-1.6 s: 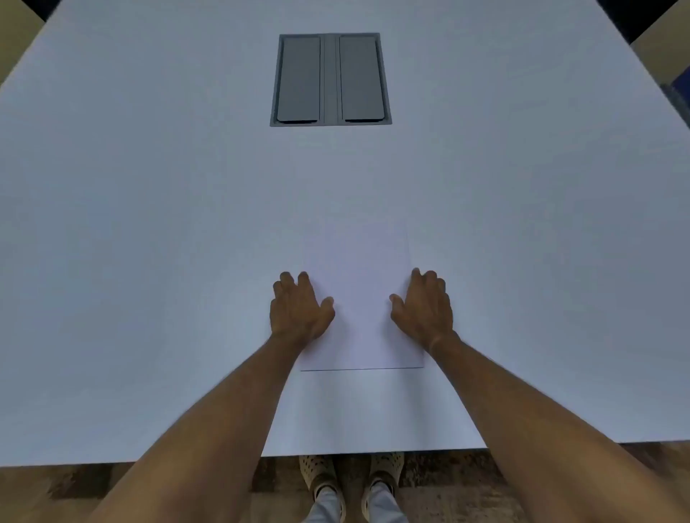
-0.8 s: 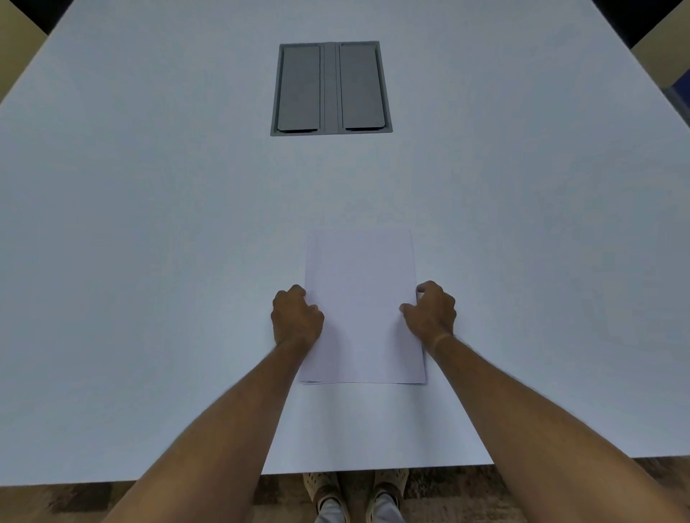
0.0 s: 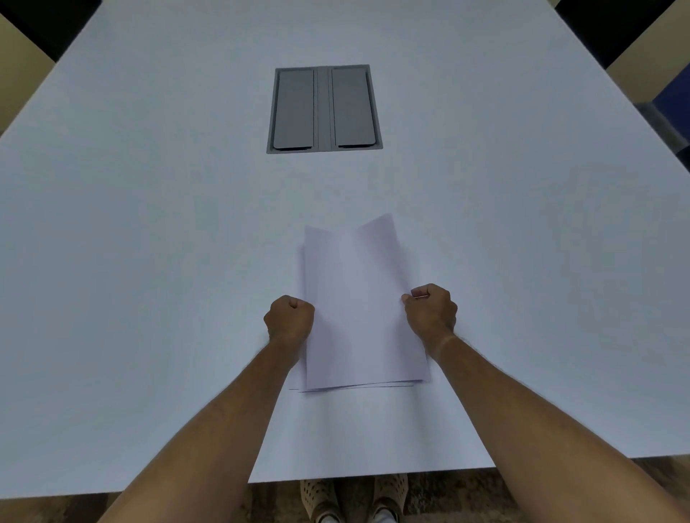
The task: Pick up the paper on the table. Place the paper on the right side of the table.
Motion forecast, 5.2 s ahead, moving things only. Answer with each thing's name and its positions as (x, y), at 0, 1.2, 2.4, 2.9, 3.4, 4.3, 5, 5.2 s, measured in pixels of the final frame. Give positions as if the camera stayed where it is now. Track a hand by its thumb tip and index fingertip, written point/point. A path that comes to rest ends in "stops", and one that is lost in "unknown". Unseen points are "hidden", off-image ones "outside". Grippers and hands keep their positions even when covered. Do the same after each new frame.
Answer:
white paper sheet: (359, 306) (529, 213) outside (686, 233) (641, 230) (632, 225) (625, 228) (625, 228)
left hand: (303, 312)/(305, 311) (462, 227)/(458, 218) (635, 188)/(636, 193) (603, 203)/(603, 210) (574, 210)/(572, 212) (566, 207)/(561, 210) outside/(648, 153) outside/(660, 155)
right hand: (408, 295)/(410, 294) (577, 321)/(603, 343) outside outside (687, 215)/(689, 214) (688, 216)/(686, 217) outside outside

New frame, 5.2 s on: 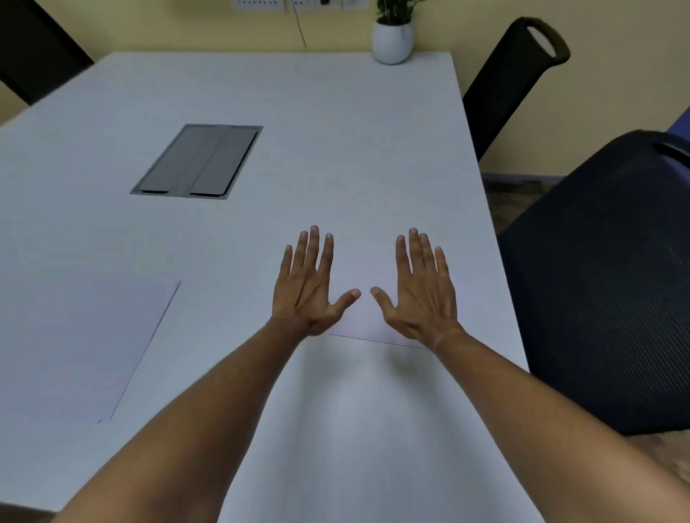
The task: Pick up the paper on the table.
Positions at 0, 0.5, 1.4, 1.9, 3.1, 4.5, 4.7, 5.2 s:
white paper sheet: (81, 345) (81, 345) (81, 345) (81, 345) (90, 342) (20, 298) outside outside
left hand: (355, 286)/(326, 233) (197, 325)/(161, 261) outside (25, 331)/(6, 290) (35, 329)/(43, 326) outside outside outside
right hand: (375, 286)/(405, 238) (243, 317)/(277, 253) (53, 349)/(89, 292) (82, 327)/(120, 286) (117, 343)/(148, 336) (57, 289)/(69, 285) (1, 283)/(12, 279) outside

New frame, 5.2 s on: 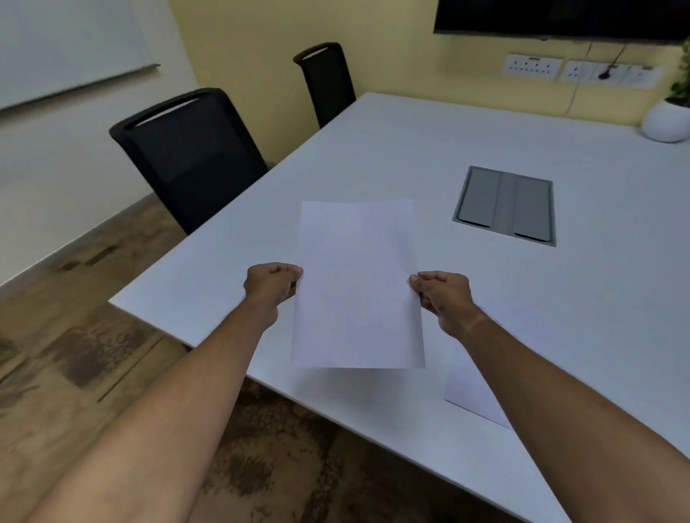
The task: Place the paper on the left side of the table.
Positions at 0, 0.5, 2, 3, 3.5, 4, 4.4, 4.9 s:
white paper sheet: (358, 284) (255, 273) (244, 183) (262, 188) (266, 204) (273, 212) (275, 213) (278, 214)
left hand: (300, 274)/(298, 272) (200, 258)/(199, 256) (208, 165)/(215, 178) (231, 175)/(234, 170) (237, 186)/(233, 190) (238, 200)/(240, 198) (242, 201)/(242, 200) (243, 201)/(247, 202)
right hand: (410, 281)/(413, 279) (304, 270)/(307, 269) (271, 193)/(280, 194) (316, 189)/(312, 193) (309, 210)/(312, 212) (313, 217)/(314, 219) (315, 220)/(316, 222) (315, 225)/(320, 228)

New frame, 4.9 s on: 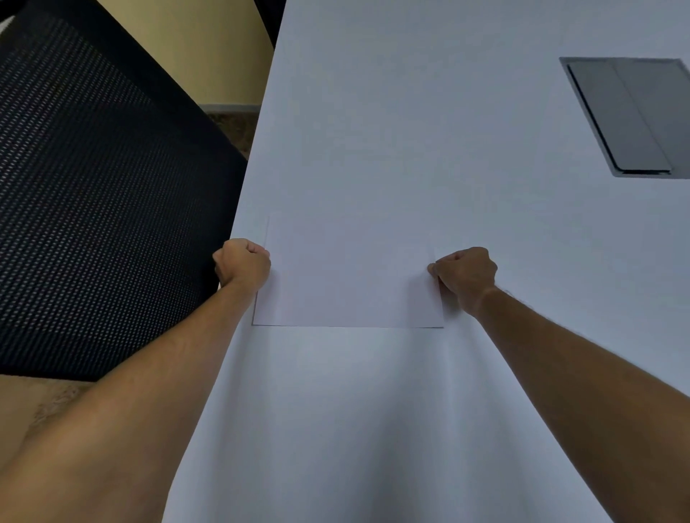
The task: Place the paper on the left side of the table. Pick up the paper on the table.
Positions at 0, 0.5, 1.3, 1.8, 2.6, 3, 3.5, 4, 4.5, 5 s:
white paper sheet: (349, 271) (351, 270) (367, 273) stops
left hand: (254, 260)/(266, 260) (259, 258)/(265, 262) (398, 269)/(366, 189) (557, 330)/(520, 198) outside outside outside outside outside outside
right hand: (435, 273)/(438, 272) (434, 271)/(433, 269) (439, 271)/(488, 198) (593, 334)/outside outside outside outside outside outside outside

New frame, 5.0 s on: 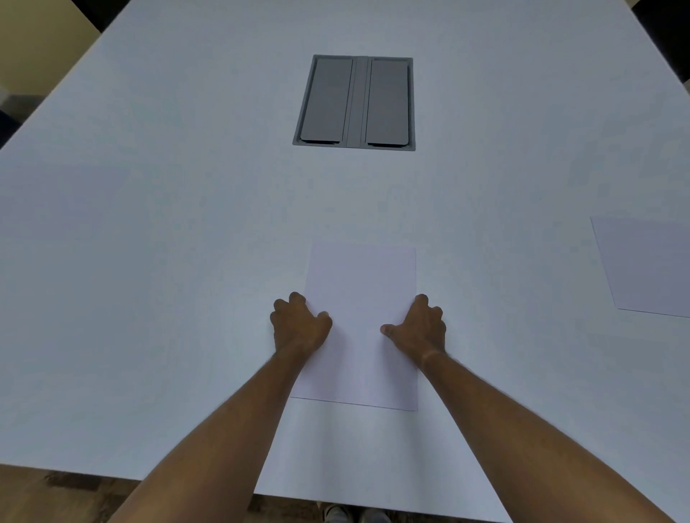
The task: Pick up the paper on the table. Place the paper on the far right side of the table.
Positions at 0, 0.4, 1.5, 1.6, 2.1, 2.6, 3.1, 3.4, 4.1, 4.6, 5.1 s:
white paper sheet: (358, 322) (358, 322) (356, 312) (356, 307) (387, 274) (628, 274) outside hidden hidden outside outside
left hand: (324, 313)/(302, 303) (320, 311)/(300, 301) (309, 298)/(292, 289) (308, 290)/(294, 285) (324, 239)/(321, 242) (537, 207)/(532, 215) outside unknown
right hand: (382, 327)/(415, 309) (381, 327)/(415, 307) (404, 301)/(410, 303) (405, 299)/(410, 299) (452, 277)/(460, 273) outside outside unknown

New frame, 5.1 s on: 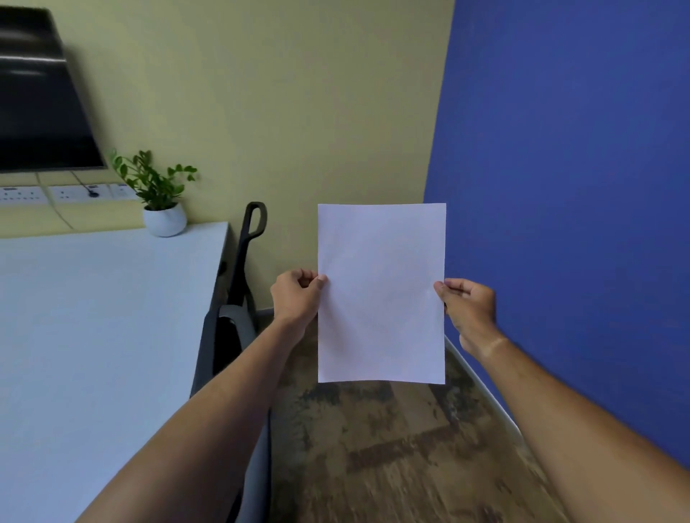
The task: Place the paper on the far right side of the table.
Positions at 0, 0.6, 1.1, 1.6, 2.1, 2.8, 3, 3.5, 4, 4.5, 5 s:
white paper sheet: (382, 292) (289, 225) (239, 206) (189, 195) (148, 188) (153, 211) (159, 226) (169, 255) (168, 264) stops
left hand: (320, 274)/(320, 280) (243, 222)/(245, 228) (199, 211)/(202, 214) (150, 201)/(155, 203) (118, 206)/(121, 207) (113, 226)/(110, 224) (107, 228)/(106, 229) (120, 260)/(124, 260) (122, 268)/(124, 272) (122, 270)/(125, 272) (128, 262)/(124, 267)
right hand: (435, 286)/(437, 285) (322, 214)/(325, 214) (263, 192)/(264, 191) (215, 188)/(216, 189) (192, 195)/(196, 198) (187, 214)/(187, 212) (190, 223)/(190, 223) (197, 246)/(199, 246) (201, 256)/(204, 253) (201, 256)/(203, 253) (198, 249)/(200, 251)

